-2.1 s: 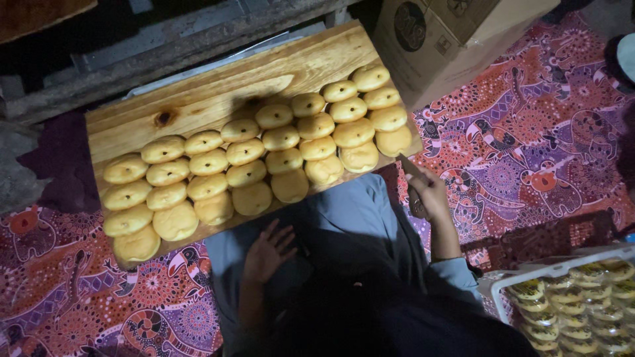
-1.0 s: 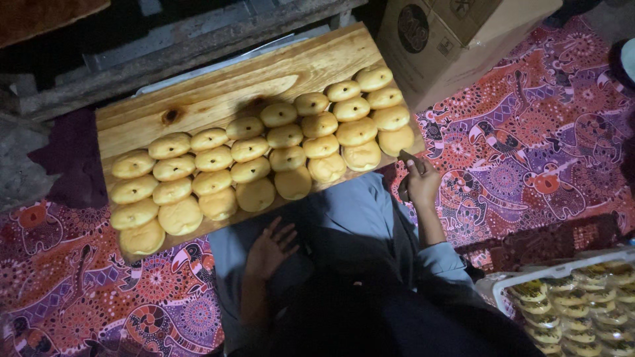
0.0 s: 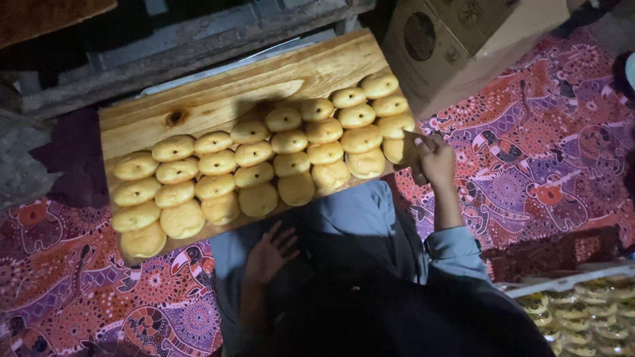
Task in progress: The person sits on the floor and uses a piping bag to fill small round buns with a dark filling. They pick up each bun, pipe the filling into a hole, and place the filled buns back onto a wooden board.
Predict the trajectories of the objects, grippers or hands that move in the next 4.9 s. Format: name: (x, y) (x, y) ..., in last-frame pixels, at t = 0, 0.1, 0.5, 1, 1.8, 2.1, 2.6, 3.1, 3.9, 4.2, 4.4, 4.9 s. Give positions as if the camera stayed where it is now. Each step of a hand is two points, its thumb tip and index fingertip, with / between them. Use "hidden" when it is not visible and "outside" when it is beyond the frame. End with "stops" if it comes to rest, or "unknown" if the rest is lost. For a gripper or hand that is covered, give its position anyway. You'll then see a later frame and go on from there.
piping bag of dark brown filling: (419, 157) (416, 155) (412, 145) (414, 146) (437, 168) (414, 191) (416, 201) (442, 151) (425, 119) (413, 112) (415, 112) (421, 117)
right hand: (419, 141)/(422, 140) (416, 138)/(421, 135) (409, 132)/(416, 135) (413, 136)/(417, 137) (465, 145)/(440, 143) (434, 178)/(418, 156) (420, 199)/(393, 173) (446, 144)/(436, 123) (410, 109)/(417, 109) (400, 110)/(405, 103) (405, 111)/(411, 103) (411, 114)/(413, 107)

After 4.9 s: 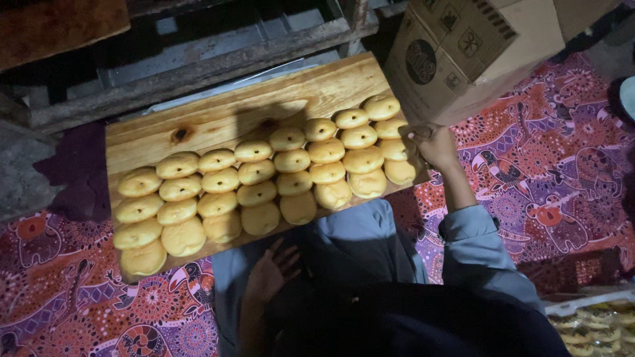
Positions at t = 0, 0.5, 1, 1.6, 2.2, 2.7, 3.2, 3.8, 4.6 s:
piping bag of dark brown filling: (421, 139) (429, 140) (417, 121) (412, 115) (413, 115) (423, 125) (398, 216) (361, 232) (354, 225)
right hand: (411, 135)/(413, 128) (420, 135)/(421, 131) (409, 109)/(413, 106) (404, 107)/(412, 109) (408, 108)/(414, 110) (422, 110)/(422, 111) (419, 197)/(401, 194) (358, 220)/(357, 218) (344, 212)/(346, 215)

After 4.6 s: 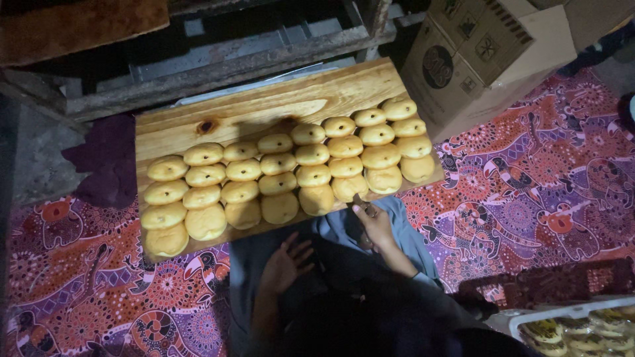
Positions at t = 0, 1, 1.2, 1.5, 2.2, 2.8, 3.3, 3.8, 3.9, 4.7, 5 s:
piping bag of dark brown filling: (365, 220) (369, 211) (371, 212) (380, 212) (366, 182) (363, 184) (363, 185) (379, 199) (378, 200) (364, 222) (361, 216)
left hand: (282, 244)/(296, 233) (280, 243)/(295, 232) (280, 243)/(295, 232) (281, 244)/(295, 233) (281, 245)/(296, 233) (282, 244)/(297, 233) (281, 244)/(296, 233) (300, 242)/(310, 232) (322, 240)/(328, 229) (381, 252)/(380, 243) (367, 236)/(365, 225)
right hand: (356, 207)/(357, 211) (362, 203)/(367, 206) (366, 204)/(369, 208) (374, 200)/(374, 208) (362, 171)/(367, 167) (361, 172)/(363, 176) (363, 173)/(367, 182) (392, 175)/(379, 184) (394, 176)/(383, 192) (363, 223)/(356, 215) (351, 241)/(353, 210)

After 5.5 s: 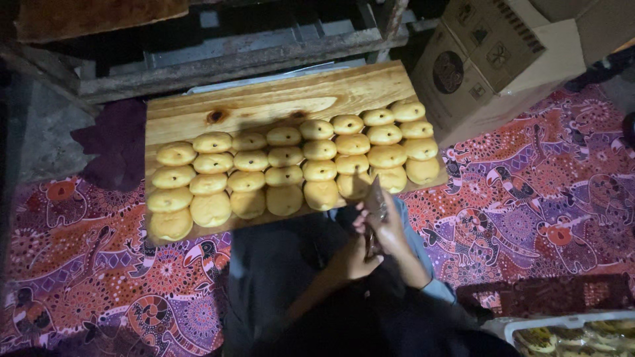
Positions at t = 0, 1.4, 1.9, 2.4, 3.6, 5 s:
piping bag of dark brown filling: (375, 210) (364, 154) (368, 159) (376, 165) (351, 131) (324, 237)
left hand: (375, 259)/(371, 243) (286, 232)/(304, 224) (286, 231)/(302, 224) (287, 230)/(303, 224) (277, 227)/(296, 222) (277, 226)/(296, 222)
right hand: (363, 213)/(371, 189) (357, 158)/(363, 149) (362, 161)/(366, 151) (369, 163)/(374, 153) (348, 135)/(354, 127) (321, 223)/(317, 222)

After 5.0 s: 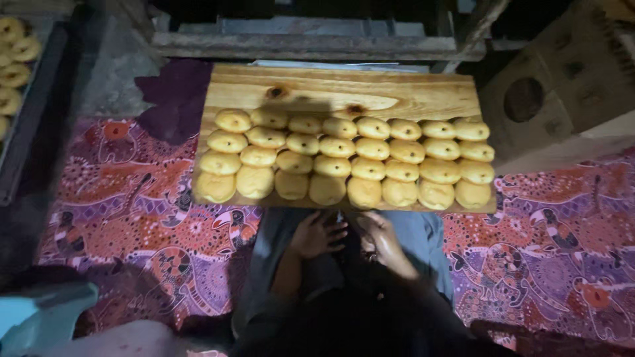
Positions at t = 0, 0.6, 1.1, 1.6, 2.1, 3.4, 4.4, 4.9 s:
piping bag of dark brown filling: (363, 234) (348, 222) (344, 219) (346, 221) (364, 187) (362, 180) (352, 149) (354, 153)
right hand: (363, 220)/(359, 218) (346, 213)/(345, 210) (339, 210)/(343, 206) (347, 216)/(350, 211) (359, 185)/(364, 179) (354, 176)/(360, 170) (351, 150)/(356, 147) (349, 154)/(355, 150)

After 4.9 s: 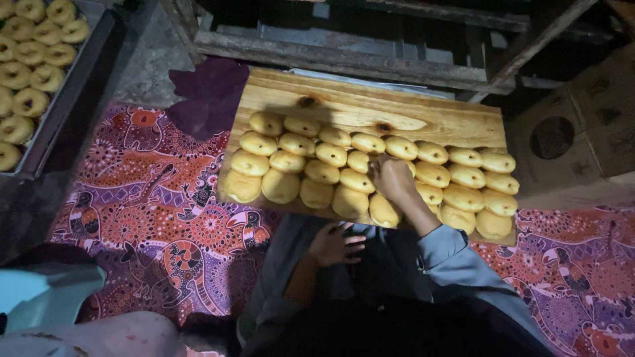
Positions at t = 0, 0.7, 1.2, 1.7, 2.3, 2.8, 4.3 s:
piping bag of dark brown filling: (377, 167) (400, 178) (427, 220) (432, 223) (446, 221) (452, 220) (454, 233)
left hand: (337, 222)/(353, 224) (334, 222)/(351, 225) (390, 245)/(394, 234) (427, 252)/(431, 240) (403, 219)/(416, 223) (427, 230)/(421, 219) (427, 265)/(425, 262)
right hand: (372, 167)/(378, 164) (391, 165)/(393, 166) (452, 206)/(437, 198) (447, 226)/(455, 206) (470, 226)/(487, 223) (454, 231)/(474, 231) (475, 214)/(494, 217)

